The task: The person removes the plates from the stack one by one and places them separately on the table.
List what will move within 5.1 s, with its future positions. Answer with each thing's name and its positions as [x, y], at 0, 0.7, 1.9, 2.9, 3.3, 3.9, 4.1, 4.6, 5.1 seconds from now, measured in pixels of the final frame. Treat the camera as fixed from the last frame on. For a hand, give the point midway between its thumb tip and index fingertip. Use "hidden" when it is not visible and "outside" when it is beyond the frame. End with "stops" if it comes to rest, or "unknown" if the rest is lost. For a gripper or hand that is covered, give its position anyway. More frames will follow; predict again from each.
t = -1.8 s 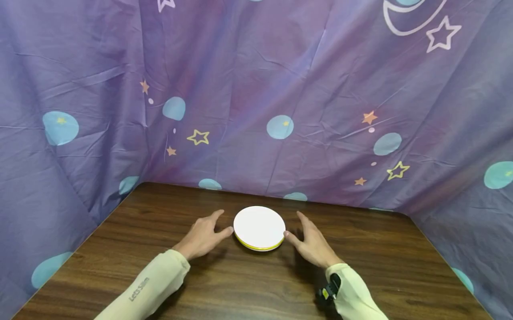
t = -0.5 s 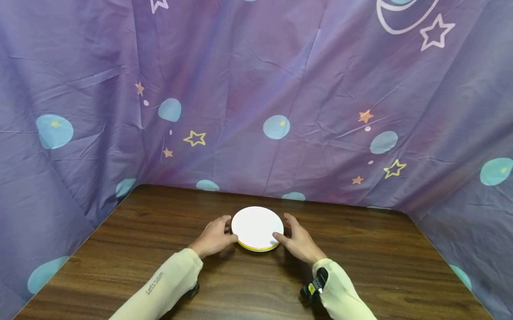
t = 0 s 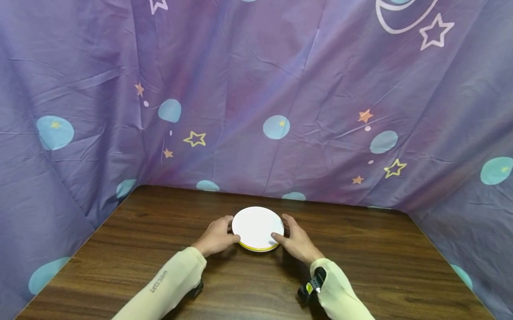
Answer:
white plate: [258, 228] [261, 227] [270, 228] [275, 227] [278, 225] [289, 222] [294, 221] [305, 220] [310, 220]
right hand: [285, 222] [287, 223] [293, 225] [300, 224] [303, 223] [314, 220] [319, 220] [328, 221] [332, 222]

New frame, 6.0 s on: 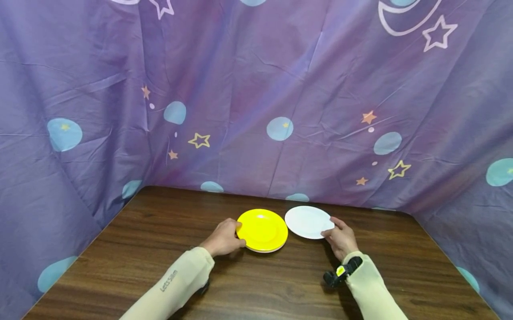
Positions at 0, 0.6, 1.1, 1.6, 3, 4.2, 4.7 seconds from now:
right hand: [332, 224] [331, 225] [332, 224] [333, 223] [320, 214] [298, 223] [295, 227]

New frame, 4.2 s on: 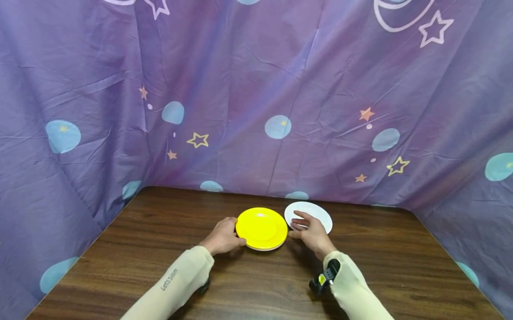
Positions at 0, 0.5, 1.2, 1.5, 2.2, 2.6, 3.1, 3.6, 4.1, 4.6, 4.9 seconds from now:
yellow plate: [261, 228] [261, 228] [265, 228] [266, 227] [272, 228] [274, 228] [278, 228] [282, 226] [289, 221] [298, 222] [302, 222]
right hand: [298, 221] [294, 225] [291, 227] [291, 227] [294, 226] [296, 225] [299, 226] [305, 225] [312, 221] [320, 221] [325, 221]

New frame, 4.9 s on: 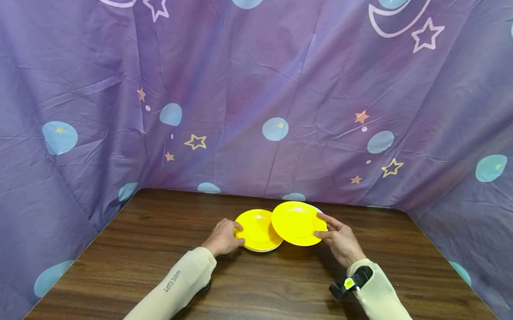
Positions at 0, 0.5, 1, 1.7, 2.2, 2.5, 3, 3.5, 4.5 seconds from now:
yellow plate: [299, 223] [308, 223] [324, 225] [345, 224] [355, 225] stops
right hand: [322, 221] [331, 221] [345, 225] [366, 228] [375, 230] [378, 231] [381, 233] [381, 236] [378, 232]

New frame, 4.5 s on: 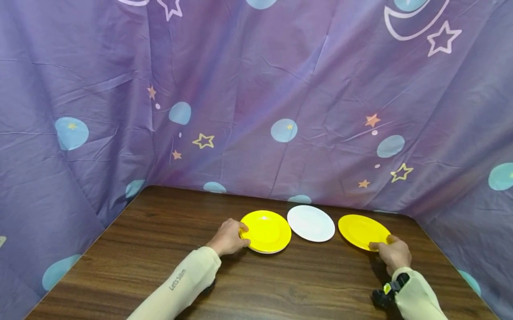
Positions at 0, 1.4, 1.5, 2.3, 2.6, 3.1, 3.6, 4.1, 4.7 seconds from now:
right hand: [386, 238] [383, 237] [383, 236] [369, 226] [359, 225] [338, 225] [316, 229] [303, 232] [299, 235]

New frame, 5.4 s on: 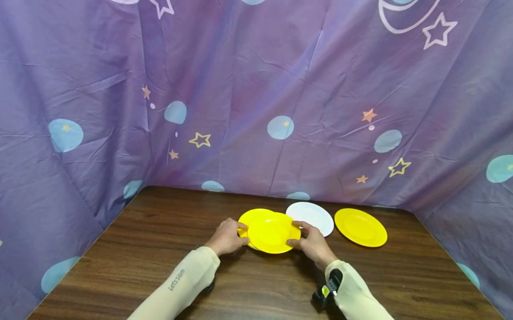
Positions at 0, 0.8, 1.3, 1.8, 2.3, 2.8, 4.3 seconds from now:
yellow plate: [274, 232] [290, 237] [309, 243] [316, 251] [326, 262] [328, 263] [323, 265]
right hand: [296, 231] [313, 234] [330, 240] [336, 245] [345, 253] [348, 255] [339, 260]

